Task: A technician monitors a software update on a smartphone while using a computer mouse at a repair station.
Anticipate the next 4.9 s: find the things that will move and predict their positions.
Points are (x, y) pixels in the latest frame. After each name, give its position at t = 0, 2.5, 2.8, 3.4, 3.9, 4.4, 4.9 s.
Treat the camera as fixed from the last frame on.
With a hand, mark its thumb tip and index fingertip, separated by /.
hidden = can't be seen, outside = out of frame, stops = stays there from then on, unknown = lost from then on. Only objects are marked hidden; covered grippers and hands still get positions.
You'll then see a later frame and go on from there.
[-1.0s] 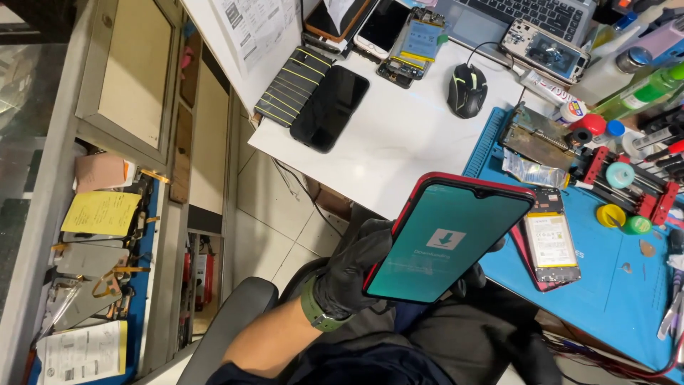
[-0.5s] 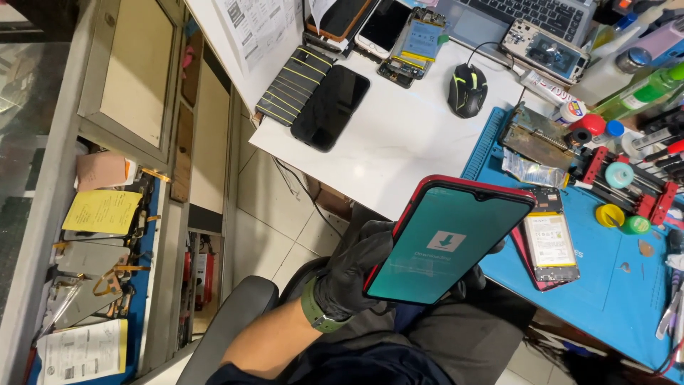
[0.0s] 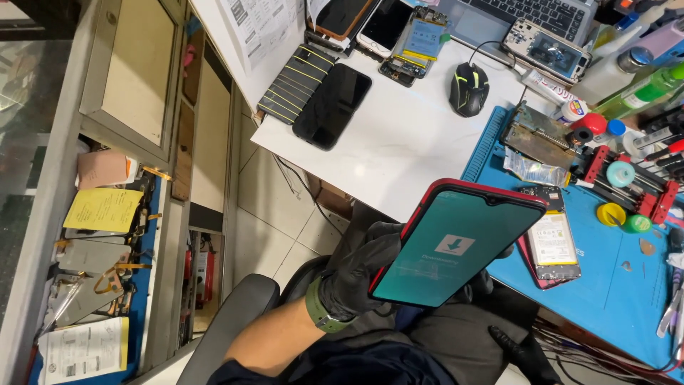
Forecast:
red smartphone with teal screen: (453, 246) (444, 240) (439, 228) (416, 137) (412, 125) (406, 132) (406, 132)
black wired LED mouse: (469, 89) (469, 89) (469, 89) (469, 89) (475, 75) stops
left hand: (381, 296)/(395, 243) (375, 275)/(384, 222) (389, 212)/(479, 202) (386, 124)/(432, 108) (395, 107)/(419, 104) (387, 105)/(424, 116) (387, 111)/(421, 116)
right hand: (489, 322)/(503, 313) outside/(518, 377) (527, 352)/(538, 335) (522, 175)/(514, 181) (458, 80)/(475, 52) (461, 85)/(475, 59) (459, 88)/(480, 55)

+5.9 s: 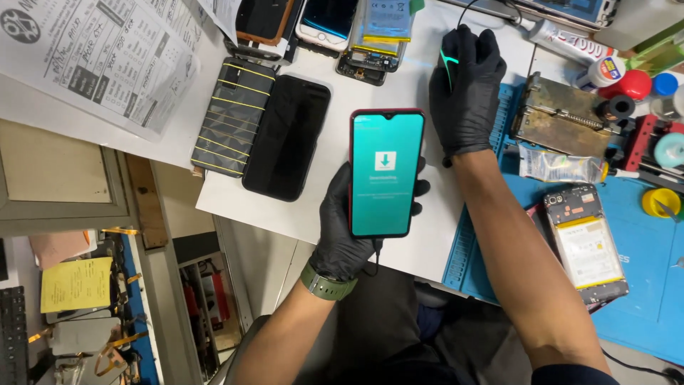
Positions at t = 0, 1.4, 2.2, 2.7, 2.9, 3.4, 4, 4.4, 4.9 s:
left hand: (347, 162)/(403, 147) (346, 177)/(399, 166) (346, 178)/(394, 167) (347, 176)/(398, 167) (348, 178)/(399, 167) (343, 161)/(398, 149) stops

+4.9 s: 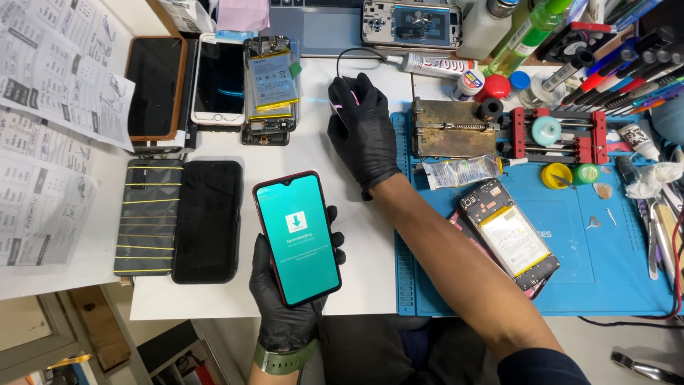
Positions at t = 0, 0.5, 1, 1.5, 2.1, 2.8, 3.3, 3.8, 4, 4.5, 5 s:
left hand: (260, 238)/(310, 203) (244, 237)/(306, 197) (247, 236)/(306, 202) (251, 235)/(308, 201) stops

